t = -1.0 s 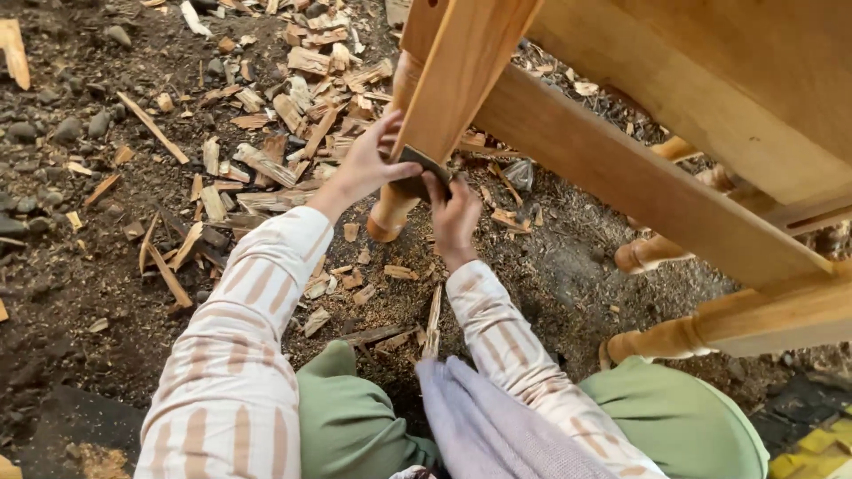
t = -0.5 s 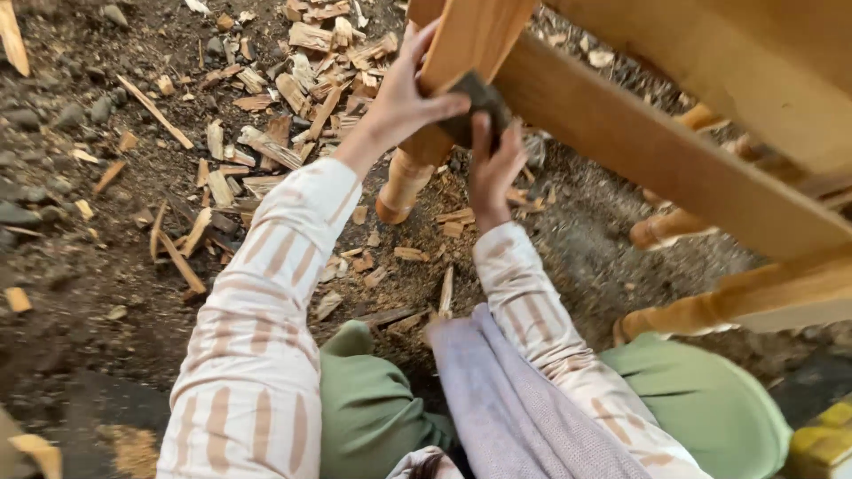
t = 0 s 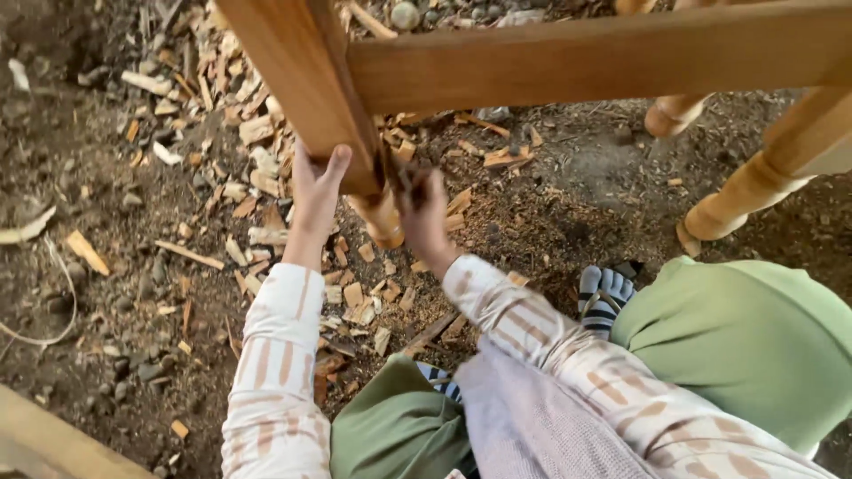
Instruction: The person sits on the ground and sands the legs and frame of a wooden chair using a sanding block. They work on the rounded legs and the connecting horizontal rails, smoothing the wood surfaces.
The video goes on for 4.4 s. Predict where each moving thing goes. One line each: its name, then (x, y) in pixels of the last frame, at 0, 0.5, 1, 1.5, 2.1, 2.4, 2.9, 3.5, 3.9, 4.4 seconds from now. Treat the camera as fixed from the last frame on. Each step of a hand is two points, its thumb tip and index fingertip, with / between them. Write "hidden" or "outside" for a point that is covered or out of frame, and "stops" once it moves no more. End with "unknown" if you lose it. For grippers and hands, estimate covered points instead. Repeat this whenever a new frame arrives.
dark folded sandpaper block: (394, 170) (375, 165) (378, 174) (375, 172) (354, 131) (364, 153) (360, 164) (346, 124) (349, 127) (354, 131)
left hand: (351, 145)/(325, 125) (344, 152)/(318, 124) (344, 152)/(320, 137) (342, 156)/(307, 127) (350, 150)/(327, 128) (345, 154)/(320, 128) (339, 156)/(318, 134) (237, 190)/(248, 231) (392, 380)/(381, 398) (434, 339)/(415, 366)
right hand: (396, 191)/(408, 183) (378, 188)/(380, 150) (369, 188)/(382, 153) (368, 187)/(380, 151) (358, 143)/(355, 102) (370, 167)/(366, 133) (358, 185)/(358, 154) (343, 138)/(346, 110) (353, 140)/(347, 112) (353, 157)/(338, 137)

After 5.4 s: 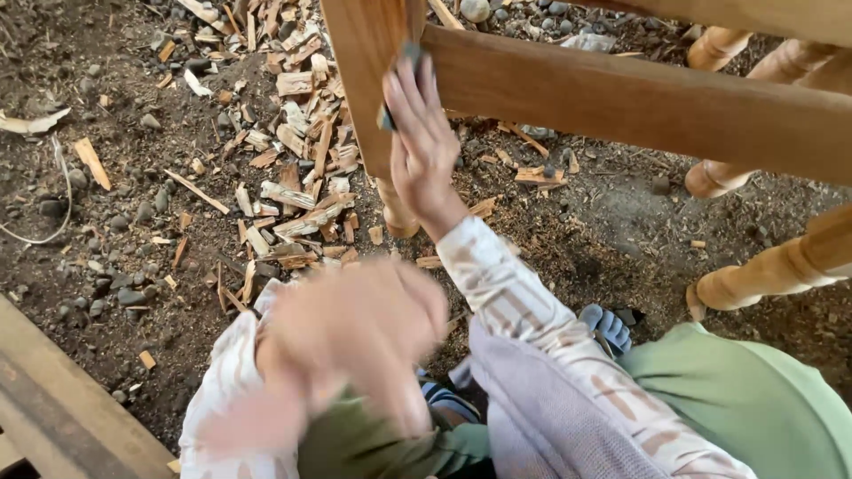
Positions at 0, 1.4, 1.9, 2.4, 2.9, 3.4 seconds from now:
dark folded sandpaper block: (399, 82) (424, 141) (422, 138) (415, 153) (436, 150) (460, 145)
left hand: (410, 382)/(410, 352) (395, 119)/(349, 66) (393, 115)/(343, 67) (391, 117)/(349, 68) (392, 127)/(355, 79) (384, 132)/(359, 87)
right hand: (394, 106)/(394, 84) (418, 163)/(424, 124) (415, 151)/(424, 123) (409, 173)/(412, 147) (436, 150)/(441, 132) (459, 141)/(482, 136)

